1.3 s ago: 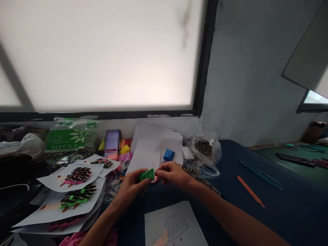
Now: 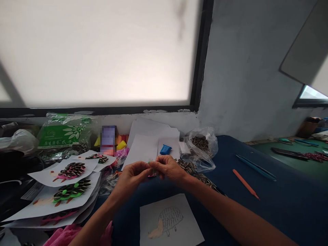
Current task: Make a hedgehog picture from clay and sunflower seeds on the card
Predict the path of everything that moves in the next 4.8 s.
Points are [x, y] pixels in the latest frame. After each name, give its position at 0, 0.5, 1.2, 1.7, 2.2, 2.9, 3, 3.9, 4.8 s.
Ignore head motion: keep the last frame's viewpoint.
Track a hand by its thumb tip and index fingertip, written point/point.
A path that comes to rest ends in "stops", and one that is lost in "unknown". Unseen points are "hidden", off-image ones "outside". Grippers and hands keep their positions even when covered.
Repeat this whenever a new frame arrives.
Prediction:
green clay packet in clear wrapper: [151, 167] [148, 167] [145, 166] [145, 169] [145, 166] [143, 167] [144, 168] [153, 152] [146, 165]
left hand: [155, 169]/[154, 172] [149, 167]/[147, 172] [143, 159]/[144, 161] [146, 163]/[145, 160] [148, 169]/[147, 163] [146, 166]/[143, 162] [146, 166]/[142, 162] [162, 188]/[175, 180] [149, 161]/[146, 161]
right hand: [147, 162]/[156, 169] [152, 166]/[158, 168] [154, 162]/[158, 162] [152, 165]/[148, 163] [151, 169]/[150, 164] [149, 173]/[146, 167] [149, 174]/[146, 168] [159, 155]/[160, 151] [149, 170]/[147, 163]

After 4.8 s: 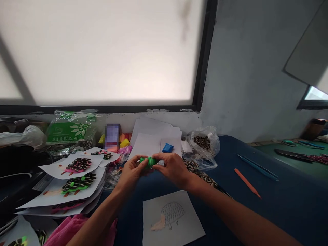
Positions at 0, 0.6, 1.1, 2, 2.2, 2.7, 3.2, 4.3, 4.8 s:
green clay packet in clear wrapper: [149, 162] [150, 166] [152, 167] [154, 170] [150, 170] [152, 169] [152, 170] stops
piece of green clay: hidden hidden hidden [160, 167] [157, 171] [163, 168] [163, 170] [165, 165] [168, 161]
left hand: [152, 157]/[149, 158] [156, 165]/[152, 160] [156, 169]/[154, 161] [158, 167]/[156, 168] [159, 171]/[153, 168] [157, 167]/[153, 164] [157, 173]/[155, 162] [158, 172]/[154, 164] [156, 173]/[153, 165]
right hand: [152, 166]/[150, 160] [157, 171]/[154, 164] [160, 174]/[155, 165] [158, 174]/[156, 166] [156, 178]/[154, 171] [162, 173]/[160, 168] [162, 175]/[161, 171] [165, 172]/[160, 168] [171, 163]/[167, 159]

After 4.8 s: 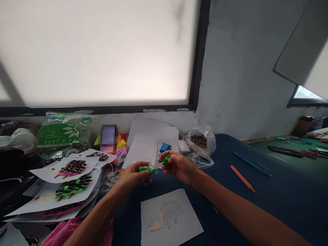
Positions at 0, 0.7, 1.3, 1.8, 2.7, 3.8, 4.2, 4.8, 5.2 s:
green clay packet in clear wrapper: [147, 169] [150, 170] [150, 176] [147, 172] [141, 170] hidden hidden [141, 175] [141, 175]
piece of green clay: [166, 159] [170, 165] [169, 166] [167, 167] [159, 169] [160, 175] [158, 175] [163, 185] [166, 184]
left hand: [154, 172]/[150, 165] [157, 172]/[154, 164] [161, 173]/[156, 170] [159, 168]/[152, 168] [144, 163]/[142, 162] [164, 176]/[163, 173] [166, 180]/[163, 179] [171, 186]/[163, 191] [174, 194]/[167, 190]
right hand: [168, 162]/[164, 158] [160, 169]/[161, 172] [159, 172]/[164, 174] [155, 172]/[159, 172] [156, 166]/[158, 166] [160, 178]/[162, 178] [163, 176]/[161, 176] [164, 182]/[164, 187] [164, 177]/[167, 184]

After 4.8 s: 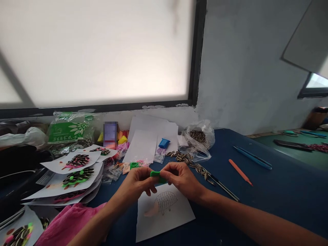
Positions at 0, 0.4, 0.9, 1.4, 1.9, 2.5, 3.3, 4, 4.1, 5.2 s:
green clay packet in clear wrapper: [134, 165] [134, 165] [134, 165] [134, 165] [134, 165] [138, 169] [147, 167] [145, 163] [147, 163] [148, 162]
piece of green clay: [157, 176] [161, 175] [160, 178] [162, 174] [161, 171] [174, 173] [168, 162] stops
left hand: [164, 177]/[158, 182] [167, 184]/[162, 181] [166, 182]/[162, 182] [167, 174]/[162, 177] [159, 174]/[160, 174] [137, 167]/[138, 166] [153, 165]/[151, 164] [151, 162]/[151, 158] [153, 167]/[153, 159] [152, 166]/[152, 156]
right hand: [158, 173]/[159, 178] [159, 169]/[162, 175] [156, 172]/[158, 176] [160, 165]/[159, 165] [161, 165]/[160, 169] [163, 158]/[167, 168] [157, 163]/[159, 166] [158, 163]/[156, 164] [158, 163]/[153, 162] [157, 168]/[151, 167]

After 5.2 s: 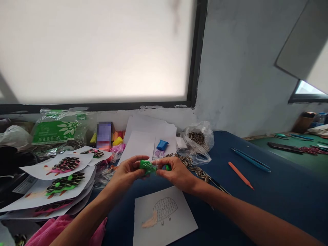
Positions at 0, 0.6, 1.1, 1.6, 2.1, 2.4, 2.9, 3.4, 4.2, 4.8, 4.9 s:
green clay packet in clear wrapper: [148, 167] [146, 169] [146, 172] [145, 169] [145, 169] [143, 171] [143, 170] [139, 167] [143, 168] [125, 169] [125, 173]
piece of green clay: [168, 167] [167, 169] [165, 172] [164, 172] [166, 169] [164, 173] [166, 170] [167, 160] [170, 163] [171, 173] [169, 173]
left hand: [151, 170]/[150, 159] [153, 167]/[150, 164] [157, 169]/[149, 171] [154, 177]/[149, 171] [155, 170]/[150, 171] [156, 169]/[146, 171] [157, 169]/[154, 167] [151, 166]/[147, 161] [152, 170]/[151, 161] [135, 159]/[136, 159] [132, 161]/[135, 158]
right hand: [156, 172]/[149, 171] [154, 173]/[154, 177] [154, 176]/[153, 178] [154, 177]/[149, 179] [155, 172]/[152, 172] [152, 174]/[147, 177] [154, 172]/[149, 174] [160, 162]/[157, 160] [155, 166]/[159, 169] [160, 164]/[157, 164] [162, 168]/[158, 164]

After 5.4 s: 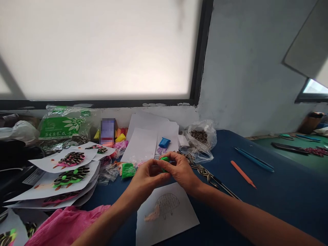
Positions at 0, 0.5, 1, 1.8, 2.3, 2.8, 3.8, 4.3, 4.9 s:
piece of green clay: [165, 161] [163, 167] [159, 172] [157, 169] [162, 167] [160, 168] [161, 165] [159, 170] [160, 173]
left hand: [173, 173]/[169, 166] [170, 172]/[170, 168] [163, 175]/[164, 172] [163, 175]/[159, 167] [163, 175]/[161, 175] [165, 168]/[163, 172] [165, 168]/[167, 162] [162, 160]/[161, 171] [166, 169]/[162, 172]
right hand: [157, 159]/[160, 163] [162, 164]/[161, 170] [161, 168]/[160, 173] [158, 173]/[159, 172] [162, 164]/[163, 168] [163, 163]/[158, 164] [164, 166]/[158, 160] [162, 164]/[160, 165] [162, 167]/[156, 168]

